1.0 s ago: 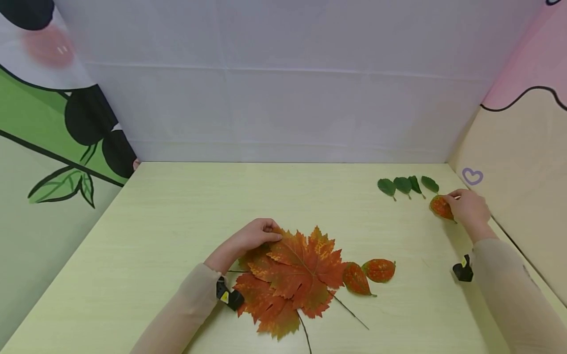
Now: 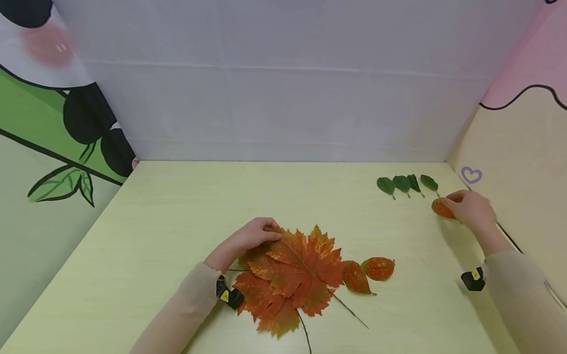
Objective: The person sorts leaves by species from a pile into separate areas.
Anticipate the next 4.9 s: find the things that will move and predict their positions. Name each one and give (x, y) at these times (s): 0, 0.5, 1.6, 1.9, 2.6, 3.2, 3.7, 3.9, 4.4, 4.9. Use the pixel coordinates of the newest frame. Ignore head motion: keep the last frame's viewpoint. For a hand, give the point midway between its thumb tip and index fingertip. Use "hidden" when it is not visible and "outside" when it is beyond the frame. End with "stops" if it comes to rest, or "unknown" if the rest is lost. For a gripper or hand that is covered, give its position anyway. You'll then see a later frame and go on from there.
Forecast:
small orange oval leaf: (378, 268) (378, 268) (376, 269) (379, 259) (404, 228) (427, 217) (430, 211) stops
right hand: (435, 200) (401, 218) (369, 264) (372, 256) (398, 228) (420, 212) (425, 207) (426, 206) (429, 205) (415, 210)

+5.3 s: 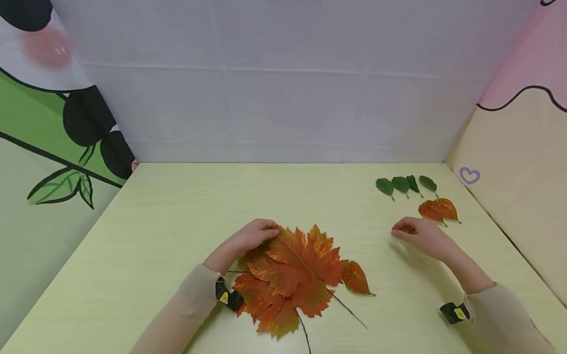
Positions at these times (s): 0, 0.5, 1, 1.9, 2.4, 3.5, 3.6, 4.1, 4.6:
small orange oval leaf: (354, 277) (353, 275) (363, 272) (396, 233) (410, 220) (414, 212) stops
large orange maple leaf: (303, 264) (303, 262) (307, 255) (305, 235) (283, 207) (209, 185) (205, 188) (196, 195) (200, 194)
left hand: (272, 234) (274, 228) (277, 226) (277, 216) (261, 181) (195, 158) (194, 160) (189, 167) (185, 168)
right hand: (382, 232) (351, 262) (354, 262) (388, 227) (401, 213) (409, 209) (410, 209) (412, 211) (415, 214)

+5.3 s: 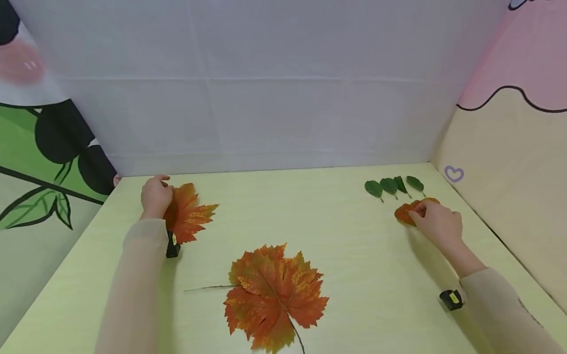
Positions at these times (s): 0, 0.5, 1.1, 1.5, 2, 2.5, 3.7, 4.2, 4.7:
large orange maple leaf: (186, 211) (174, 218) stops
large orange maple leaf: (273, 252) (273, 252) (273, 252) (273, 252) (273, 252) (265, 253) (252, 260) (254, 241) (245, 219)
large orange maple leaf: (275, 297) (275, 297) (275, 297) (275, 297) (274, 297) (278, 298) (302, 298) (312, 300) (317, 293)
left hand: (163, 181) (176, 185) (214, 214) (234, 242) (240, 249) (250, 248) (244, 231) (232, 210) (216, 194)
right hand: (404, 213) (368, 221) (313, 250) (287, 268) (271, 277) (274, 276) (289, 275) (297, 273) (304, 269)

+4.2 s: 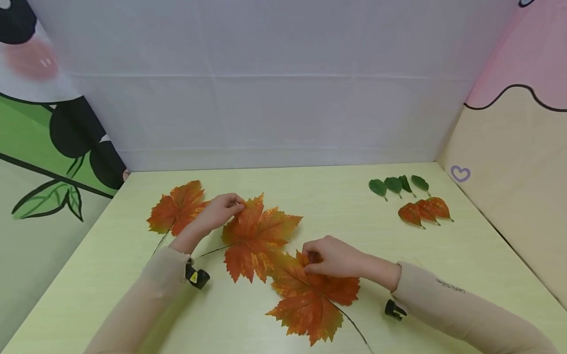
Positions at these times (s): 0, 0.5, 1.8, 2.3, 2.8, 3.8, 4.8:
large orange maple leaf: (257, 237) (249, 215) (238, 198) (238, 199) (237, 203) (242, 204) (242, 204)
large orange maple leaf: (313, 295) (319, 289) (324, 284) (324, 268) (319, 240) (311, 198) (310, 196)
left hand: (236, 206) (221, 190) (202, 186) (204, 190) (202, 194) (207, 195) (207, 195)
right hand: (299, 269) (306, 265) (311, 260) (312, 244) (308, 220) (304, 182) (310, 185)

